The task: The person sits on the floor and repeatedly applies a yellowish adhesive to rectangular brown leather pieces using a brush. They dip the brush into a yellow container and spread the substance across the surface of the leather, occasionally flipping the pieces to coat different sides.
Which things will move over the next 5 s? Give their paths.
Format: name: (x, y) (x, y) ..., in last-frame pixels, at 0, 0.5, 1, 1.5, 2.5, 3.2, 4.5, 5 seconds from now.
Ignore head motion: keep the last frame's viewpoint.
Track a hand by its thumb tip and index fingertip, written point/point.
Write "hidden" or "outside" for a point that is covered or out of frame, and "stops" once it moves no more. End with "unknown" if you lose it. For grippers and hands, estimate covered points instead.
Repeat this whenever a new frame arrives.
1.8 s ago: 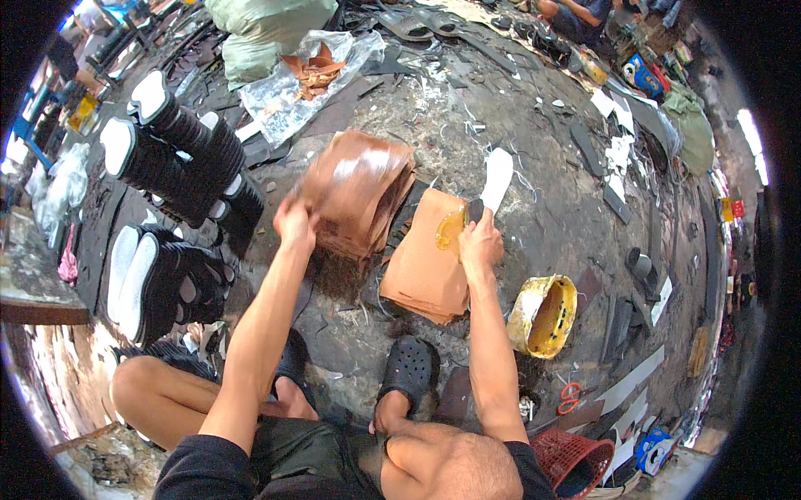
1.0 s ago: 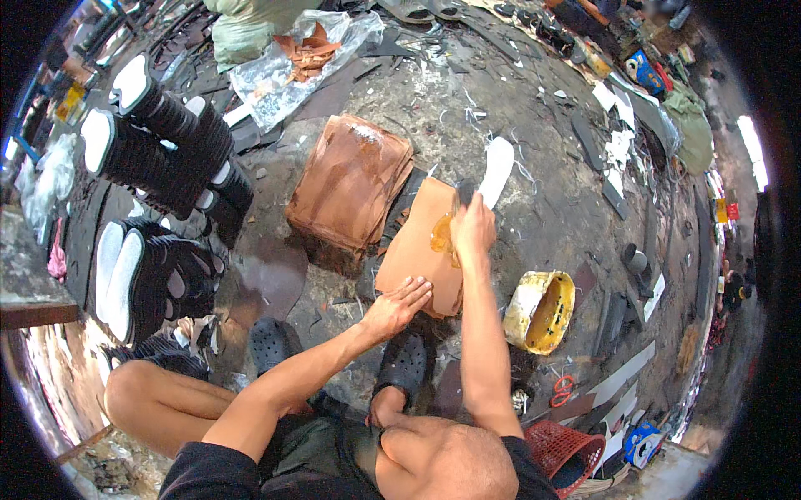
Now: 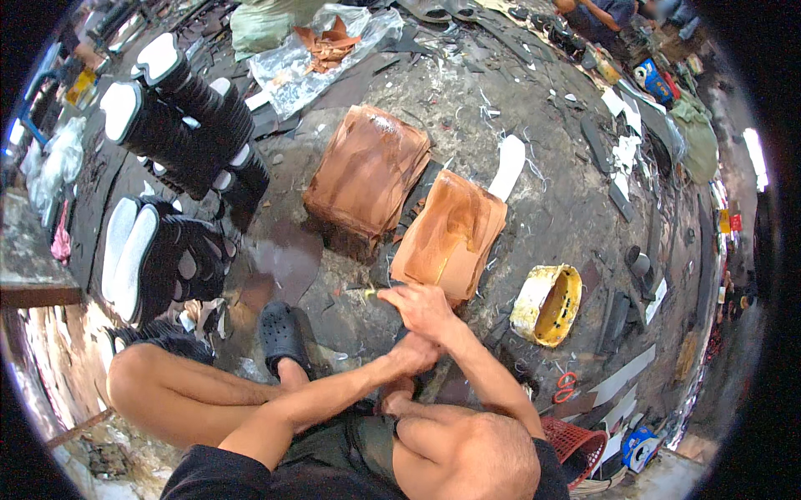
dark flat glue brush: (370, 294) (486, 191) (478, 264) (488, 204) (458, 311) (545, 231) (428, 219) (480, 239)
brown leather sheet: (448, 234) (448, 234) (448, 234) (448, 234) (442, 175) (374, 170) stops
left hand: (437, 353)/(451, 334) (438, 309)/(455, 292) (429, 304)/(454, 288) (415, 279)/(411, 260) (417, 177)/(405, 155) (427, 278)/(416, 239) (432, 304)/(450, 280) (443, 316)/(462, 299)
right hand: (408, 298)/(393, 286) (493, 207)/(474, 198) (492, 267)/(487, 250) (493, 214)/(488, 201) (478, 329)/(465, 312) (544, 235)/(555, 215) (439, 226)/(435, 215) (481, 256)/(473, 231)

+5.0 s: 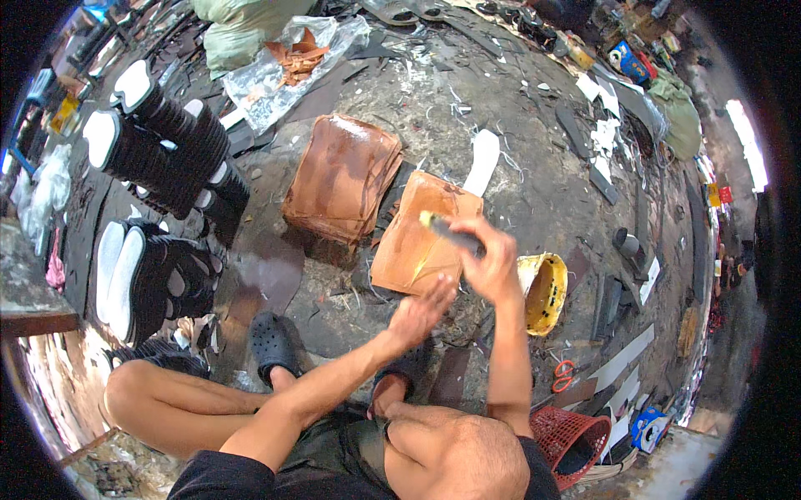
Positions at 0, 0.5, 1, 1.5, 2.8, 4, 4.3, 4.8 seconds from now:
dark flat glue brush: (451, 232) (444, 214) (465, 244) (437, 285) (563, 267) (480, 202) (448, 185) (438, 176)
brown leather sheet: (422, 235) (422, 235) (422, 235) (422, 235) (432, 235) (342, 175) stops
left hand: (426, 314)/(443, 294) (411, 305)/(429, 287) (408, 294)/(428, 276) (361, 281)/(357, 263) (422, 280)/(423, 268) (411, 294)/(428, 270) (403, 303)/(420, 279) (419, 292)/(437, 267)
right hand: (454, 249)/(442, 225) (464, 211)/(447, 208) (471, 245)/(482, 220) (445, 291)/(445, 275) (565, 271)/(572, 257) (482, 208)/(490, 196) (448, 195)/(456, 187) (446, 193)/(439, 177)

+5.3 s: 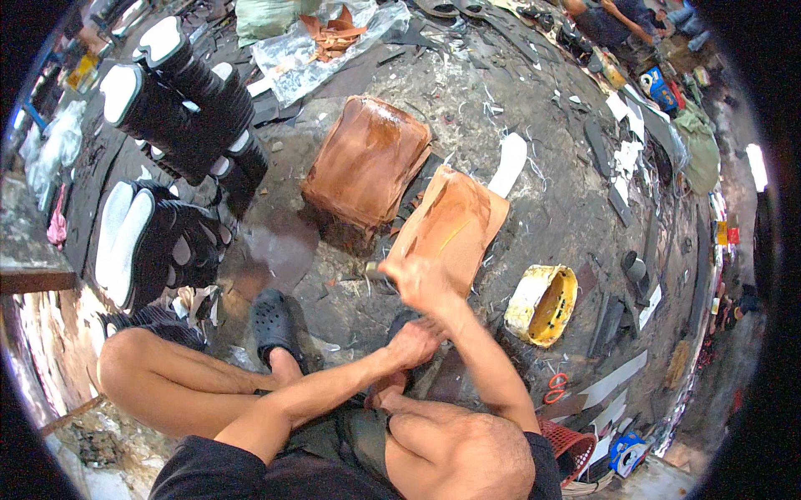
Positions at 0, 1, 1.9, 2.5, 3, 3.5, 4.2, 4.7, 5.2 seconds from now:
dark flat glue brush: (379, 271) (509, 219) (483, 263) (465, 259) (435, 230) (519, 277) (535, 284) (545, 281) (539, 277)
brown leather sheet: (447, 231) (447, 231) (447, 231) (447, 231) (447, 231) (447, 231) (450, 225) (451, 117) (386, 123)
left hand: (431, 341)/(441, 327) (427, 295)/(449, 275) (417, 286)/(440, 268) (404, 289)/(421, 267) (380, 276)/(377, 253) (407, 279)/(419, 256) (435, 250)/(435, 238) (440, 86)/(445, 77) (372, 153)/(373, 138)
right hand: (395, 278)/(386, 270) (512, 234)/(504, 219) (485, 260)/(494, 245) (467, 271)/(468, 254) (451, 238)/(444, 225) (513, 288)/(519, 278) (532, 289)/(542, 280) (543, 285)/(553, 277) (541, 282)/(551, 275)

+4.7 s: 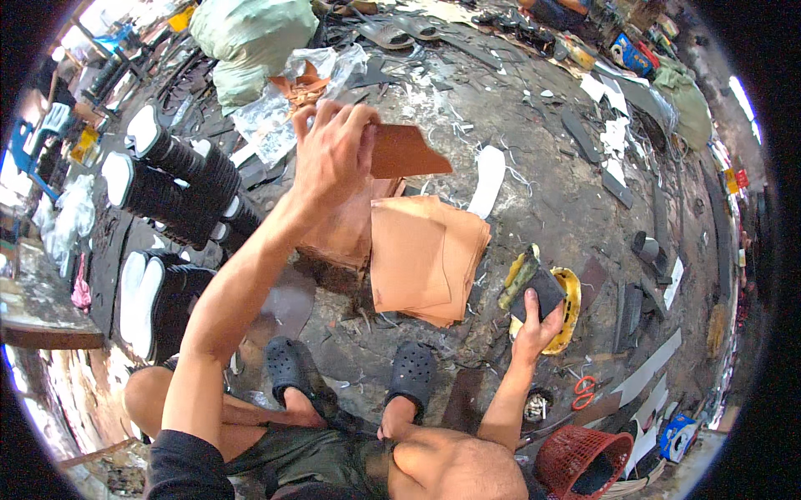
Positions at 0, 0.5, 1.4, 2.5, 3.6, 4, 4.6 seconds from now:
dark flat glue brush: (531, 287) (524, 284) (559, 304) (517, 222) (416, 227) (394, 300) (419, 246)
brown leather sheet: (390, 150) (342, 169) (339, 205) stops
left hand: (368, 125)/(370, 115) (333, 200)/(331, 186) (399, 291)/(375, 262) (407, 318)/(426, 296) (418, 320)/(434, 292) (441, 357)/(452, 340) (420, 332)/(438, 310)
right hand: (529, 292)/(539, 281) (525, 289)/(536, 279) (556, 309)/(572, 300) (526, 219)/(540, 199) (427, 231)/(418, 217) (412, 309)/(393, 294) (436, 236)/(420, 235)

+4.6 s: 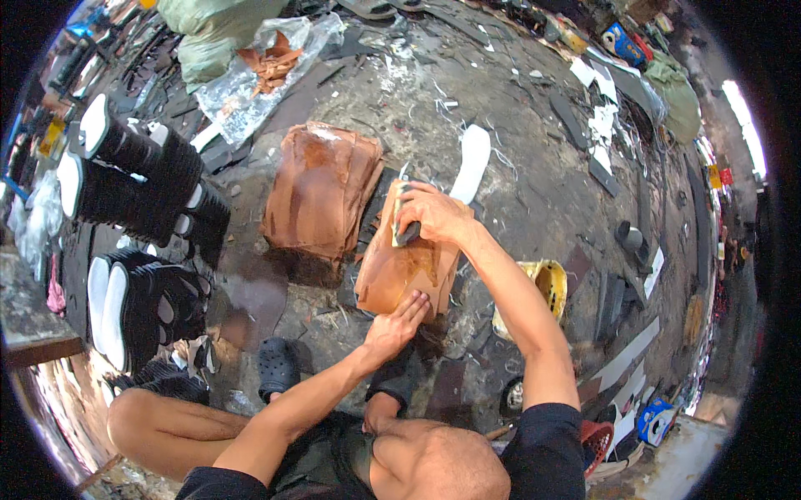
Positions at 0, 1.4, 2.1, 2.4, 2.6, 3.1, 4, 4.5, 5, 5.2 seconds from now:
dark flat glue brush: (405, 230) (405, 313) (540, 314) (534, 294) (486, 217) (415, 178) (348, 313) (421, 227) (466, 237) (458, 238)
brown leather sheet: (405, 254) (405, 254) (400, 165) (322, 185) stops
left hand: (406, 320)/(425, 297) (359, 297)/(357, 277) (386, 195)/(382, 181) (289, 224)/(266, 212) (394, 298)/(408, 270) (401, 318)/(417, 293) (424, 354)/(430, 343) (414, 317)/(429, 293) (407, 312)/(430, 292) (404, 304)/(429, 281)
right hand: (424, 219)/(407, 218) (424, 322)/(403, 313) (538, 318)/(549, 302) (526, 298)/(538, 280) (491, 227)/(507, 203) (423, 197)/(425, 185) (375, 315)/(360, 305) (449, 224)/(426, 216) (476, 247)/(467, 231) (463, 249)/(465, 227)

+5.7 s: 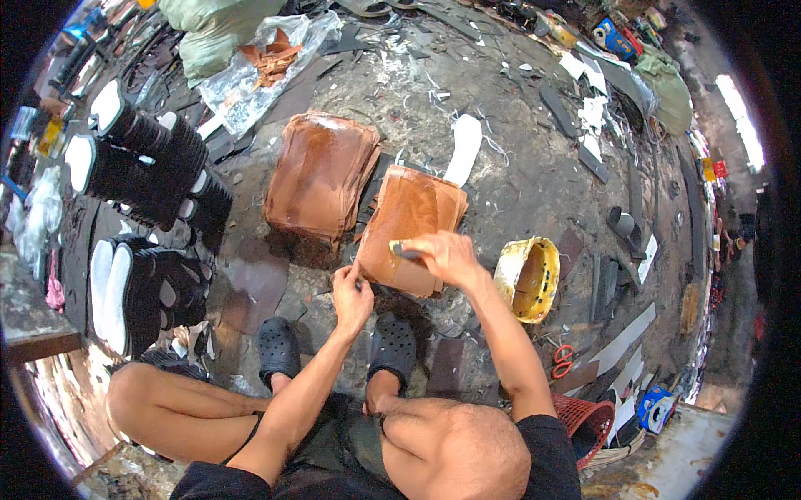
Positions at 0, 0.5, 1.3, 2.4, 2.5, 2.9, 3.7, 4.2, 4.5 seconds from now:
dark flat glue brush: (405, 250) (423, 295) (425, 193) (409, 179) (383, 222) (438, 225) (453, 228) (429, 267) (452, 224)
brown leather sheet: (411, 229) (420, 224) (323, 171) stops
left hand: (363, 281)/(355, 262) (398, 267)/(388, 257) (398, 291)/(414, 268) (399, 287)/(414, 262) (405, 298)/(418, 272) (423, 302)/(439, 277) (408, 300)/(427, 280) (392, 299)/(410, 282) (393, 296)/(402, 270)
right hand: (424, 253)/(409, 245) (428, 309)/(412, 302) (432, 210)/(426, 187) (422, 194)/(411, 183) (402, 223)/(392, 215) (446, 238)/(439, 221) (469, 235)/(459, 222) (442, 271)/(435, 256) (453, 239)/(453, 224)

